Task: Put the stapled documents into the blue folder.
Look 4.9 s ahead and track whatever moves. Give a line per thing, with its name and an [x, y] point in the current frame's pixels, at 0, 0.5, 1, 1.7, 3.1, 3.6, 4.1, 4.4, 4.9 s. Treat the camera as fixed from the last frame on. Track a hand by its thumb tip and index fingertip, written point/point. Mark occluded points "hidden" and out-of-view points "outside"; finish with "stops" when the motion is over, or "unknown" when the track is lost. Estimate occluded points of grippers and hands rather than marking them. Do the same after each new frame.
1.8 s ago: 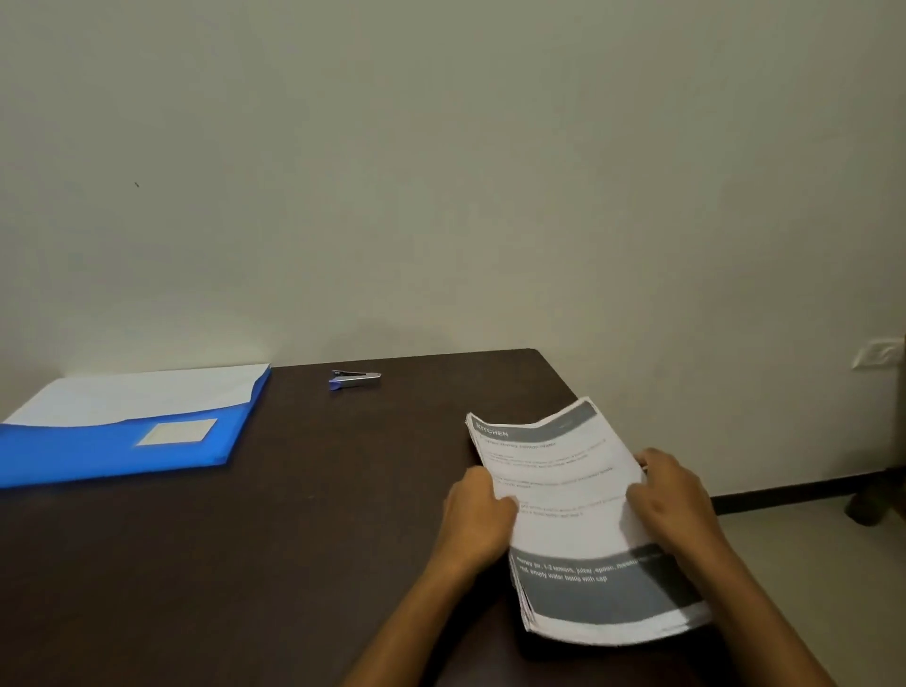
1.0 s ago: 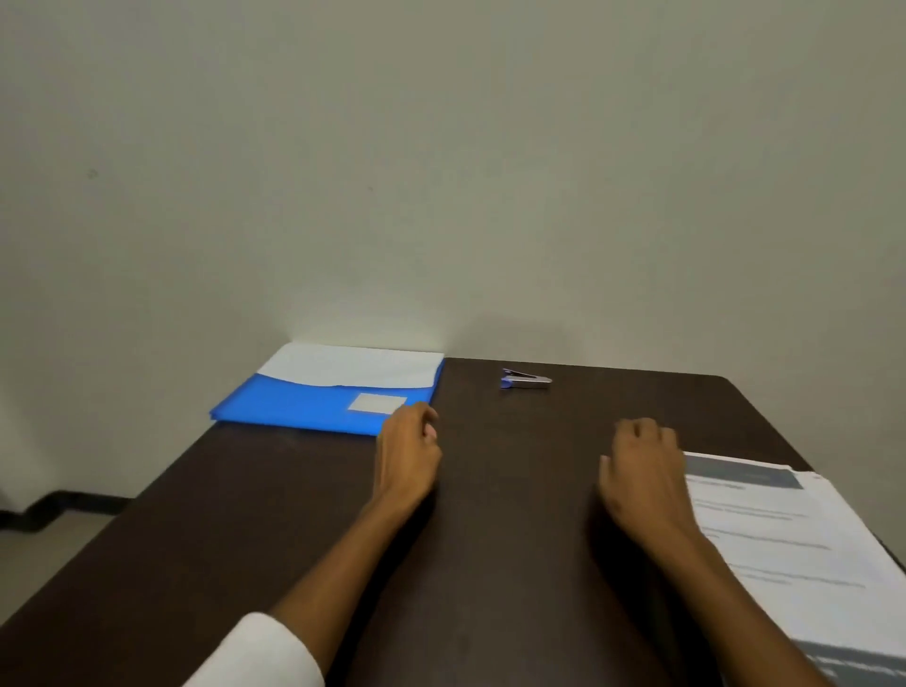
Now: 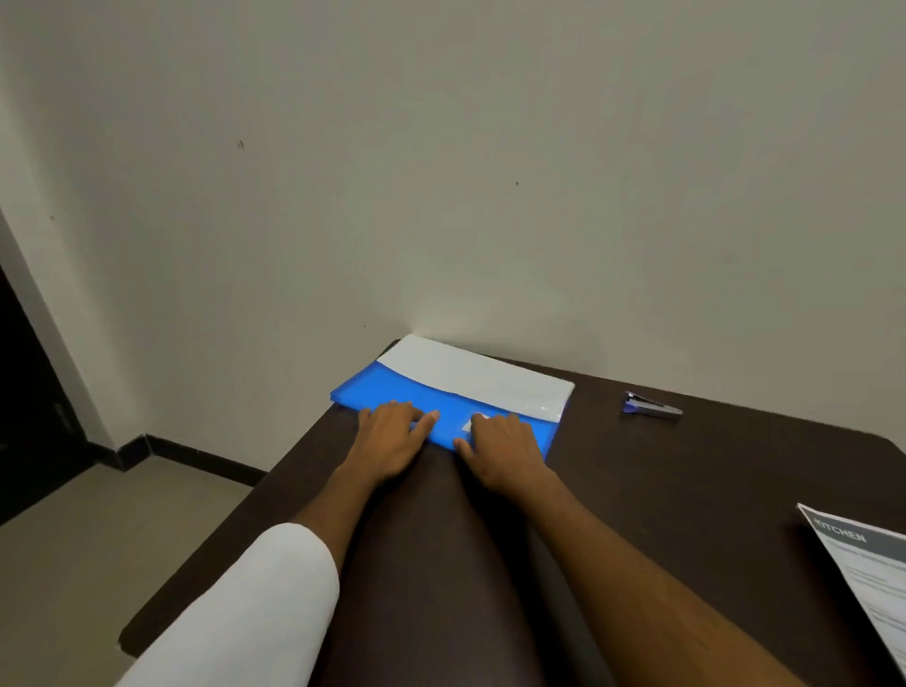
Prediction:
blue plastic folder with white flap: [456, 401] [471, 524] [473, 518] [469, 520] [501, 540] [500, 543] [510, 539] [505, 530] [502, 532]
left hand: [434, 410]/[423, 431] [438, 455]/[411, 468] [453, 468]/[450, 469] [455, 471]/[457, 480] [571, 496]/[526, 444] [597, 530]/[605, 470] [580, 490]/[595, 496] [572, 515]/[587, 501] [602, 527]/[595, 502]
right hand: [457, 435]/[479, 433] [453, 475]/[450, 482] [464, 517]/[497, 461] [461, 486]/[468, 469] [650, 551]/[650, 501] [647, 570]/[622, 521] [657, 583]/[618, 520] [632, 574]/[620, 519] [631, 573]/[620, 521]

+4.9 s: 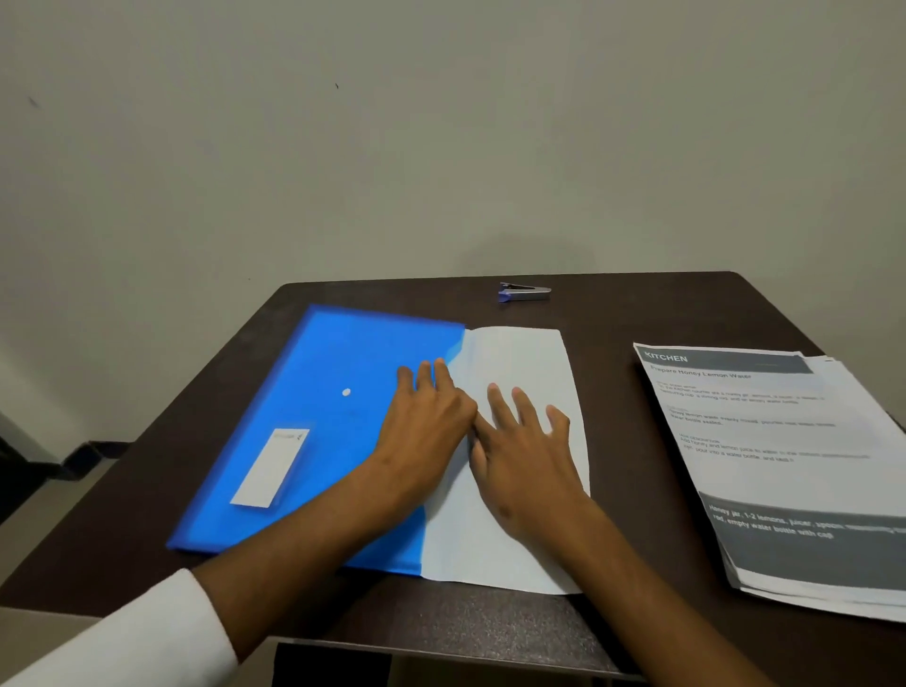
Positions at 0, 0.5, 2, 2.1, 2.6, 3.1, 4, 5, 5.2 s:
stapled document with KITCHEN header: [764, 459] [764, 459] [792, 461] [783, 462] [778, 459] [628, 406] [475, 427] [372, 437] [370, 437]
left hand: [445, 403]/[445, 385] [439, 446]/[461, 395] [427, 442]/[471, 384] [426, 444]/[471, 384] [432, 440]/[474, 379] [442, 441]/[473, 385] [426, 408]/[445, 387] [448, 436]/[448, 412] [447, 429]/[450, 407]
right hand: [470, 435]/[466, 396] [692, 377]/[706, 346] [853, 425]/[901, 433] [825, 434]/[896, 431] [825, 428]/[853, 429] [697, 376]/[690, 349] [522, 384]/[527, 370] [461, 400]/[466, 376] [467, 403]/[460, 396]

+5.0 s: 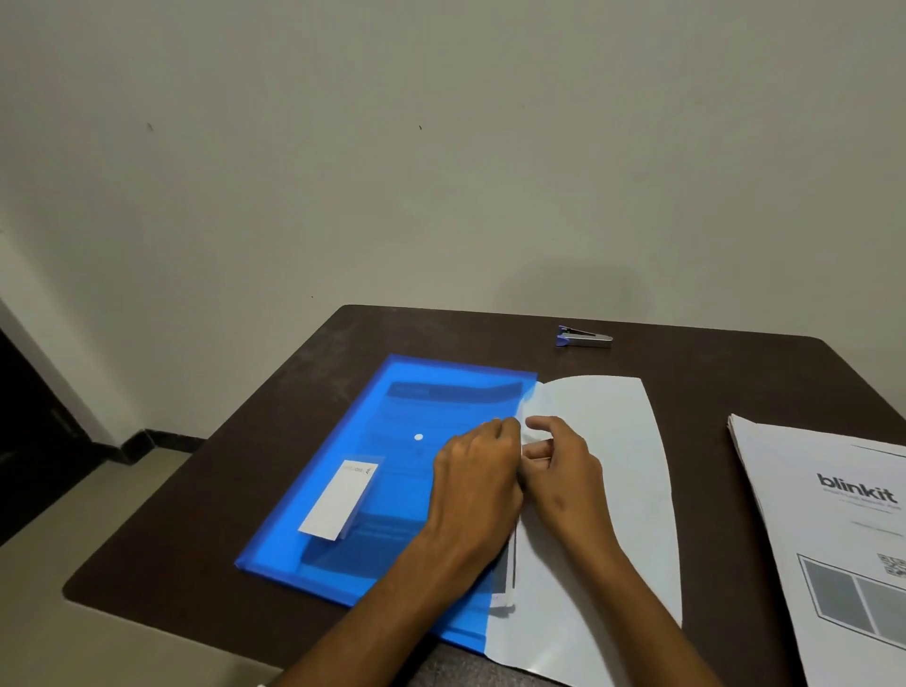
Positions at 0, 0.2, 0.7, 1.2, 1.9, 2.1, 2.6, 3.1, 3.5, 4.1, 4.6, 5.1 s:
blue plastic folder with white flap: [436, 482] [439, 484] [436, 482] [430, 483] [428, 482] [428, 482] [428, 482] [428, 482] [437, 485] [445, 483] [466, 479] [467, 476]
stapled document with KITCHEN header: [422, 475] [420, 474] [406, 474] [397, 463] [397, 463] [397, 463] [397, 463] [397, 463] [397, 463] [397, 463] hidden hidden
stapled document with blinkit logo: [861, 559] [861, 559] [861, 559] [861, 559] [887, 582] outside outside [648, 524] [608, 511] [548, 472] [452, 481] [438, 469]
left hand: [504, 487]/[510, 466] [504, 481]/[513, 462] [498, 471]/[505, 460] [476, 491]/[516, 435] [481, 521]/[523, 467] [474, 522]/[522, 469] [469, 531]/[522, 471] [503, 501]/[528, 459] [482, 482]/[504, 467] [494, 458]/[507, 448] [524, 441]/[523, 441] [502, 456]/[523, 446]
right hand: [519, 450]/[525, 426] [524, 453]/[519, 446] [519, 472]/[506, 480] [806, 467]/[807, 462] outside outside outside [733, 490]/[741, 480] [687, 487]/[689, 476] [624, 446]/[623, 436] [524, 439]/[515, 454] [695, 442]/[700, 429]

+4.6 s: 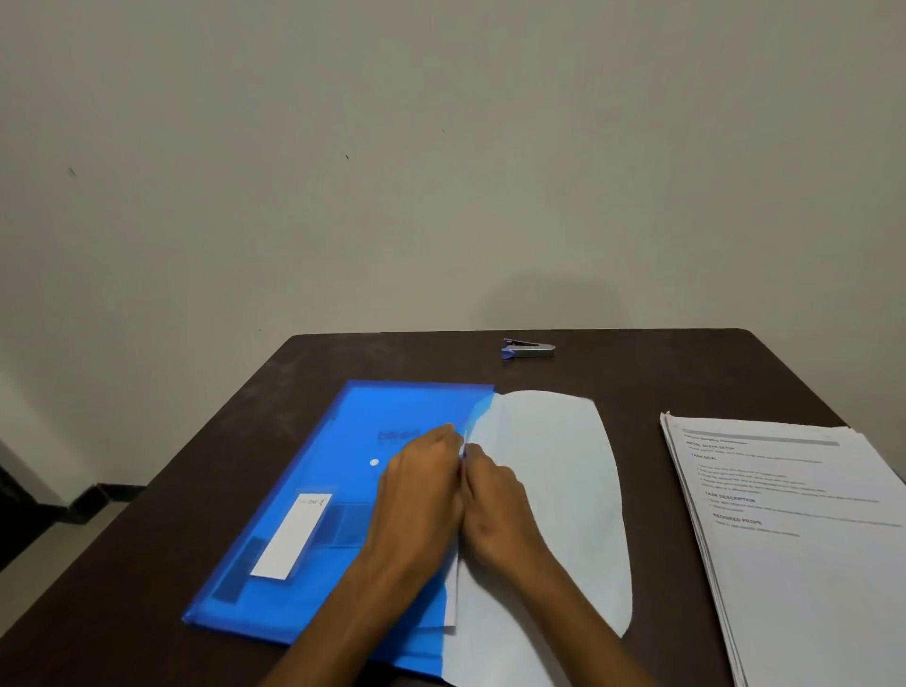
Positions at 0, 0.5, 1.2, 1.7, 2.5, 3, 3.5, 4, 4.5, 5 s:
stapled document with blinkit logo: [385, 510] [371, 498] stops
bundle of white stapled text documents: [796, 545] [796, 545] [828, 565] [875, 541] [638, 530] [612, 519] [601, 512] [596, 535] [588, 534] [543, 478]
left hand: [453, 461]/[457, 461] [438, 477]/[459, 465] [448, 490]/[499, 449] [449, 483]/[492, 444] [445, 495]/[494, 469] [447, 470]/[462, 428] [445, 469]/[463, 434] [446, 452]/[468, 438] [449, 445]/[464, 437] [447, 482]/[475, 455]
right hand: [458, 458]/[453, 473] [621, 444]/[626, 430] [905, 551]/outside outside [709, 516]/[727, 484] [686, 521]/[685, 485] [685, 520]/[671, 480] [664, 532]/[647, 495] [650, 523]/[632, 488] [618, 466]/[603, 446]

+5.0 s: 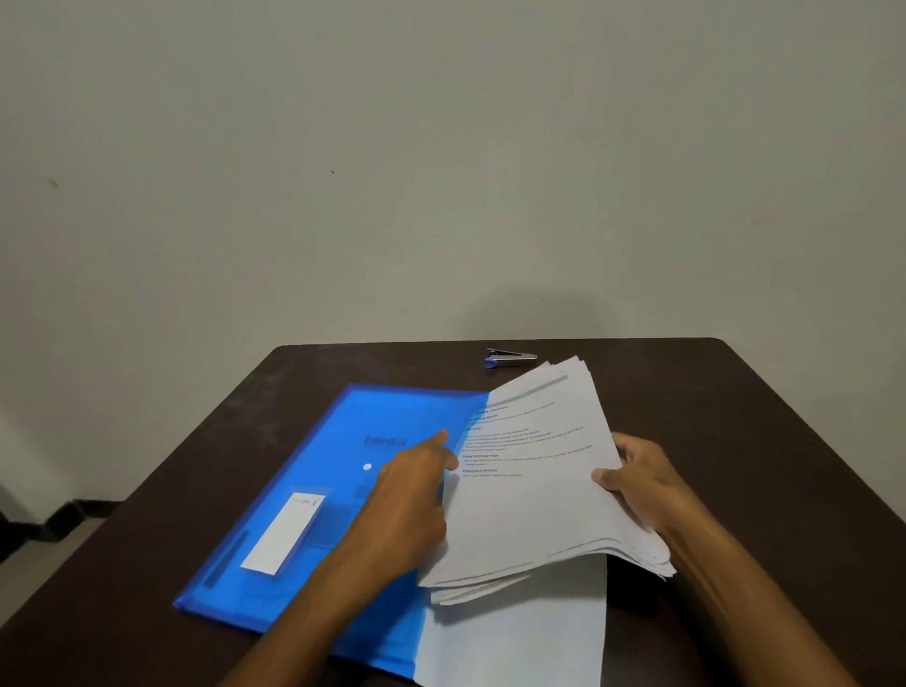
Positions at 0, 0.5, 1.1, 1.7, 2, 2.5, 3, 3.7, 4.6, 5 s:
blue plastic folder with white flap: [382, 510] [384, 506] [404, 505] [405, 508] [404, 513] [375, 516] [378, 517] [386, 505] [386, 508] [356, 550]
bundle of white stapled text documents: [524, 484] [508, 490] [377, 489] [367, 498] [367, 498] [367, 498] [367, 498] [328, 461] [323, 491] [309, 565]
left hand: [429, 490]/[457, 463] [419, 508]/[454, 453] [444, 486]/[451, 426] [428, 508]/[427, 458] [381, 506]/[385, 472] [377, 503]/[380, 475] [373, 500]/[365, 464] [359, 497]/[381, 477] [342, 512]/[367, 478] [340, 530]/[324, 536]
right hand: [596, 472]/[582, 453] [571, 478]/[556, 454] [445, 461]/[447, 472] [610, 477]/[621, 458] [606, 469]/[592, 461] [399, 482]/[392, 477] [357, 509]/[365, 483] [380, 486]/[384, 475] [404, 496]/[383, 477] [338, 533]/[340, 522]

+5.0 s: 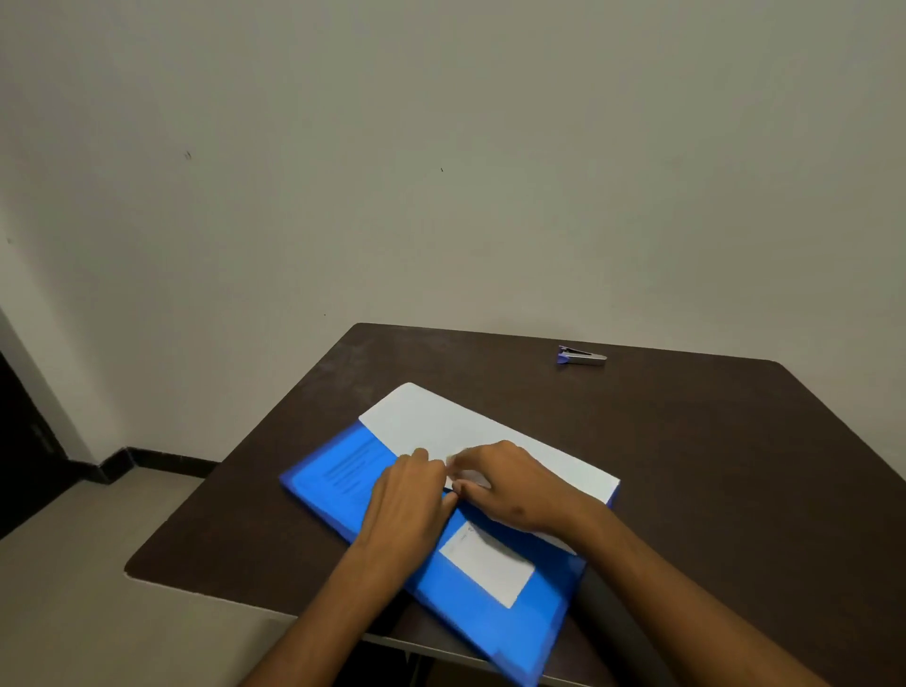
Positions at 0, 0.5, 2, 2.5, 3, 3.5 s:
blue plastic folder with white flap: [456, 500] [455, 500] [442, 416] [453, 366] stops
bundle of white stapled text documents: [425, 503] [424, 511] [437, 431] [451, 379] [438, 375] [435, 372]
left hand: [456, 476]/[439, 480] [442, 474]/[443, 450] [444, 422]/[432, 394] [452, 367]/[445, 348] [493, 351]/[485, 328] [569, 356]/[569, 354]
right hand: [458, 477]/[452, 471] [469, 459]/[455, 465] [456, 423]/[457, 393] [469, 367]/[474, 349] [580, 356]/[583, 339] [593, 361]/[591, 356]

